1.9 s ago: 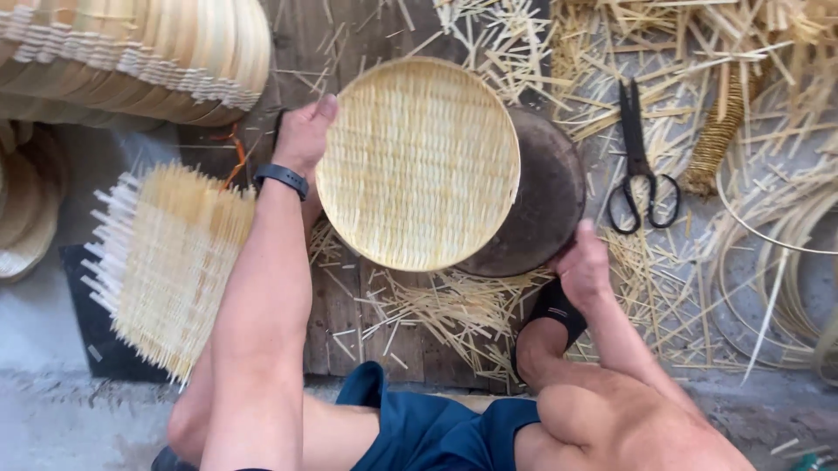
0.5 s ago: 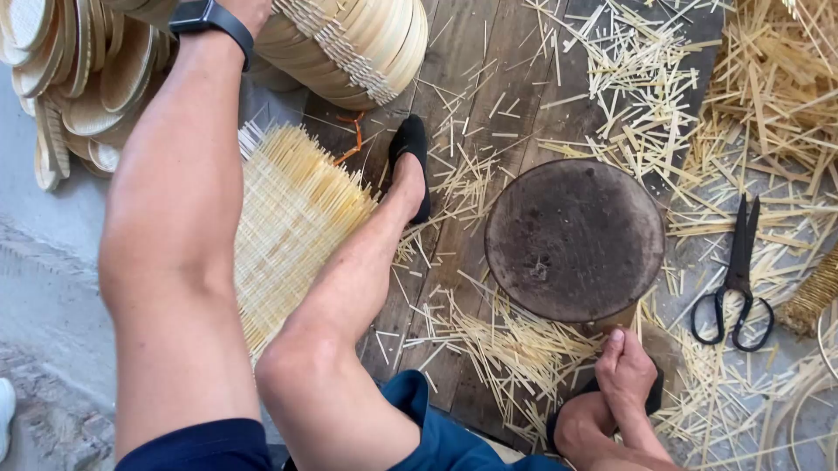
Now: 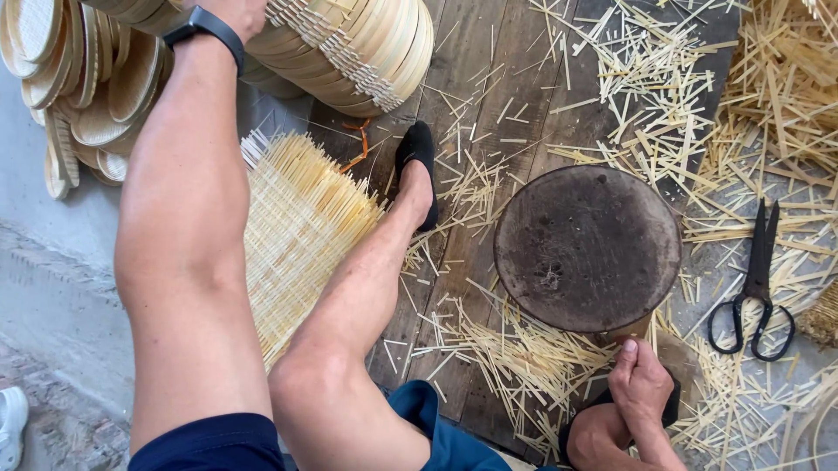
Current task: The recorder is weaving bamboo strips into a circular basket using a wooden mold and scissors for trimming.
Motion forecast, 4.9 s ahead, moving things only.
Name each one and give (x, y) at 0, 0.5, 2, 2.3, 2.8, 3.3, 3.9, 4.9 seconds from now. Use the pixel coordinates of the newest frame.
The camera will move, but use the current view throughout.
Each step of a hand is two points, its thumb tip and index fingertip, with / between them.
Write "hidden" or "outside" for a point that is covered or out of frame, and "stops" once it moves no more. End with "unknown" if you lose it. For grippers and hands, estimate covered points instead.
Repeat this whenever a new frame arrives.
round dark wooden mold: (587, 247) (587, 246) (596, 244) (596, 239) (605, 240) hidden hidden hidden
woven bamboo mat: (299, 238) (299, 238) (299, 238) (292, 240) (245, 205) (602, 257) (594, 259) (589, 247)
right hand: (631, 343)/(625, 343) (630, 341)/(626, 343) (635, 344)/(631, 352) (636, 342)/(631, 345) (643, 342)/(637, 343) (795, 321)/(727, 294) (686, 318)/(680, 307) outside

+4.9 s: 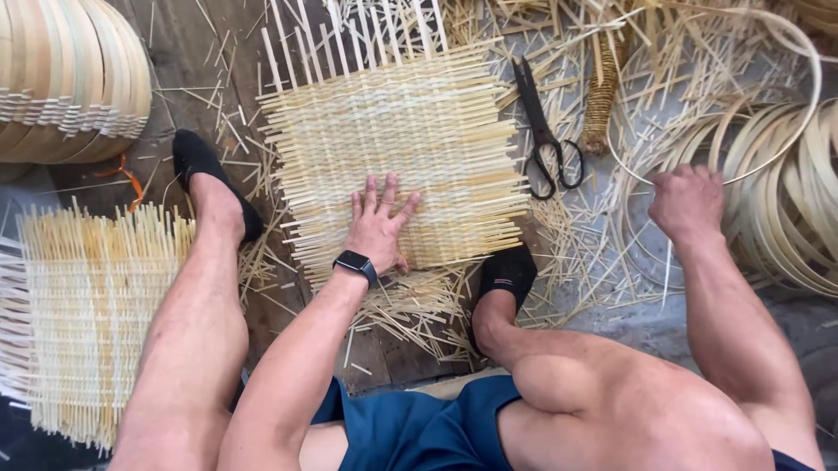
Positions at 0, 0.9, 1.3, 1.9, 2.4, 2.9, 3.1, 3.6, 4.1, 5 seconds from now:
woven bamboo mat: (393, 164) (379, 196) stops
thin bamboo hoop: (714, 98) (500, 181) (458, 341) (440, 301) (334, 186) (351, 271) (362, 267) (343, 161) (376, 182) (399, 180)
left hand: (407, 272)/(422, 191) (330, 119)/(359, 82) (325, 124)/(444, 200) (353, 161)/(367, 202) (225, 160)/(256, 189) (256, 156)/(282, 193) (283, 166)/(295, 199) (243, 192)/(255, 161) (312, 199)/(305, 195) (335, 196)/(328, 192)
right hand: (667, 193)/(662, 185) outside/(835, 19) (404, 159)/(477, 163) (438, 128)/(519, 124) (555, 59)/(503, 98) (476, 100)/(497, 125) (453, 104)/(499, 125) (482, 118)/(482, 94) (476, 152)/(478, 131) (487, 153)/(495, 142)

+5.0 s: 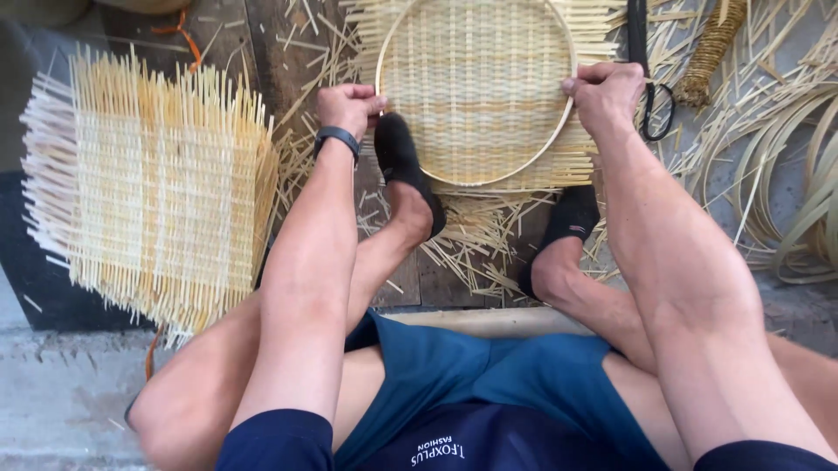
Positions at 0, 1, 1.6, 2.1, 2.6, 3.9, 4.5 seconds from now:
woven bamboo mat: (478, 85) (472, 49) (448, 58) (454, 66) (456, 82) (459, 92) (498, 56)
thin bamboo hoop: (477, 84) (480, 79) (455, 101) (455, 101) (453, 113) (453, 88) hidden
right hand: (568, 80)/(580, 70) (431, 192)/(431, 133) (467, 14)/(471, 11) (525, 10)/(537, 28) outside (565, 89)/(569, 96) (604, 48)/(580, 57)

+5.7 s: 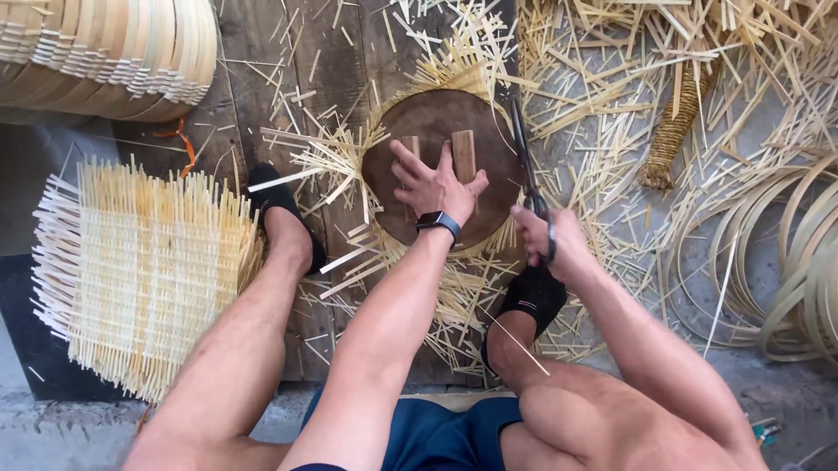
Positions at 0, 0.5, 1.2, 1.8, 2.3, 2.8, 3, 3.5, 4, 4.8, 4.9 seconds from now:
round dark wooden mold: (440, 164) (453, 176) (453, 178) (460, 187) (458, 194) (459, 184) (456, 185) (458, 196) (450, 194) stops
woven bamboo mat: (440, 164) (453, 178) (450, 182) (457, 190) (456, 193) (457, 186) (454, 184) (456, 193) (449, 191) stops
large black scissors: (530, 183) (641, 174) (565, 155) (544, 150) (532, 145) (532, 138) (562, 155) (569, 159) (565, 162) (534, 148) (565, 157)
left hand: (483, 174)/(444, 141) (489, 201)/(468, 160) (491, 205)/(468, 166) (478, 232)/(480, 186) (457, 244)/(478, 206) (486, 211)/(425, 146) (481, 227)/(439, 147) (462, 249)/(462, 158) (487, 231)/(463, 156) (454, 244)/(479, 177) (447, 239)/(485, 189)
right hand: (518, 208)/(522, 228) (599, 205)/(615, 231) (583, 178)/(607, 182) (553, 169)/(595, 156) (561, 169)/(589, 155) (556, 160)/(588, 143) (580, 165)/(602, 171) (584, 168)/(614, 170) (580, 172)/(607, 157) (562, 169)/(584, 149) (589, 175)/(608, 176)

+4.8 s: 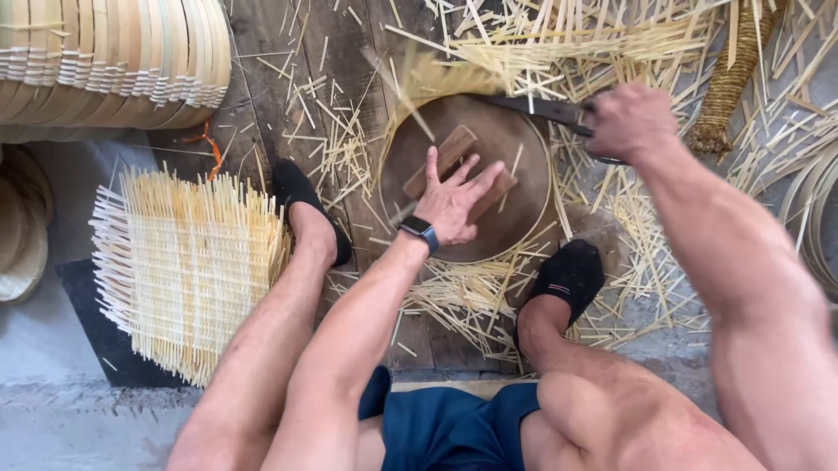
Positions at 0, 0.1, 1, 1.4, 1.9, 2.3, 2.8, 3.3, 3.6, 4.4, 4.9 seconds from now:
large black scissors: (560, 114) (597, 120) (540, 108) (565, 116) (581, 119) (564, 113) (676, 187) (756, 48) (709, 87) (707, 103) (707, 103)
bunch of bamboo offcuts: (563, 55) (563, 55) (563, 55) (563, 55) (563, 55) (563, 55) (563, 55) (576, 44) (583, 38) hidden hidden
left hand: (474, 227)/(495, 155) (467, 221)/(503, 167) (492, 207)/(429, 153) (477, 232)/(449, 157) (450, 237)/(456, 159) (439, 237)/(459, 163) (510, 167)/(547, 119) unknown
right hand: (593, 134)/(618, 110) (626, 138)/(649, 138) (567, 123)/(599, 99) (590, 149)/(635, 122) (603, 128)/(636, 129) (600, 118)/(633, 125) (677, 188)/(711, 194) (711, 36)/(753, 34) (706, 135)/(757, 103) (540, 181)/(548, 183) (542, 207)/(564, 196)

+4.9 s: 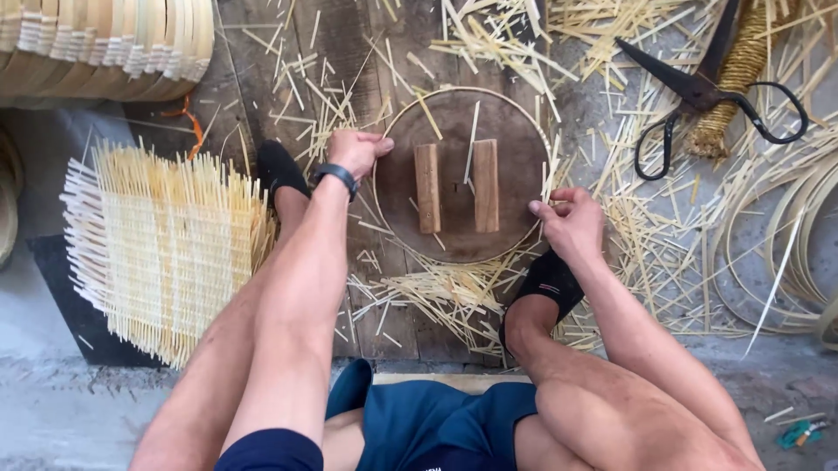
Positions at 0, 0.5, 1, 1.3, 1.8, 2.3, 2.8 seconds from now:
round dark wooden mold: (461, 175) (456, 172) (467, 169) (466, 218) (487, 298) (590, 321) (547, 196)
woven bamboo mat: hidden hidden hidden (468, 114) (502, 141) (380, 132) (417, 157)
thin bamboo hoop: (461, 175) (462, 161) (471, 150) (471, 122) (497, 150) (380, 132) (417, 157)
left hand: (392, 143)/(384, 137) (401, 216)/(409, 209) (407, 211)/(411, 214) (399, 213)/(383, 186) (456, 192)/(443, 136) (287, 108)/(305, 83) (311, 75)/(324, 98)
right hand: (533, 205)/(556, 194) (530, 215)/(524, 211) (541, 210)/(537, 213) (531, 181)/(544, 146) (480, 204)/(478, 167) (588, 251)/(564, 197) (582, 221)/(538, 217)

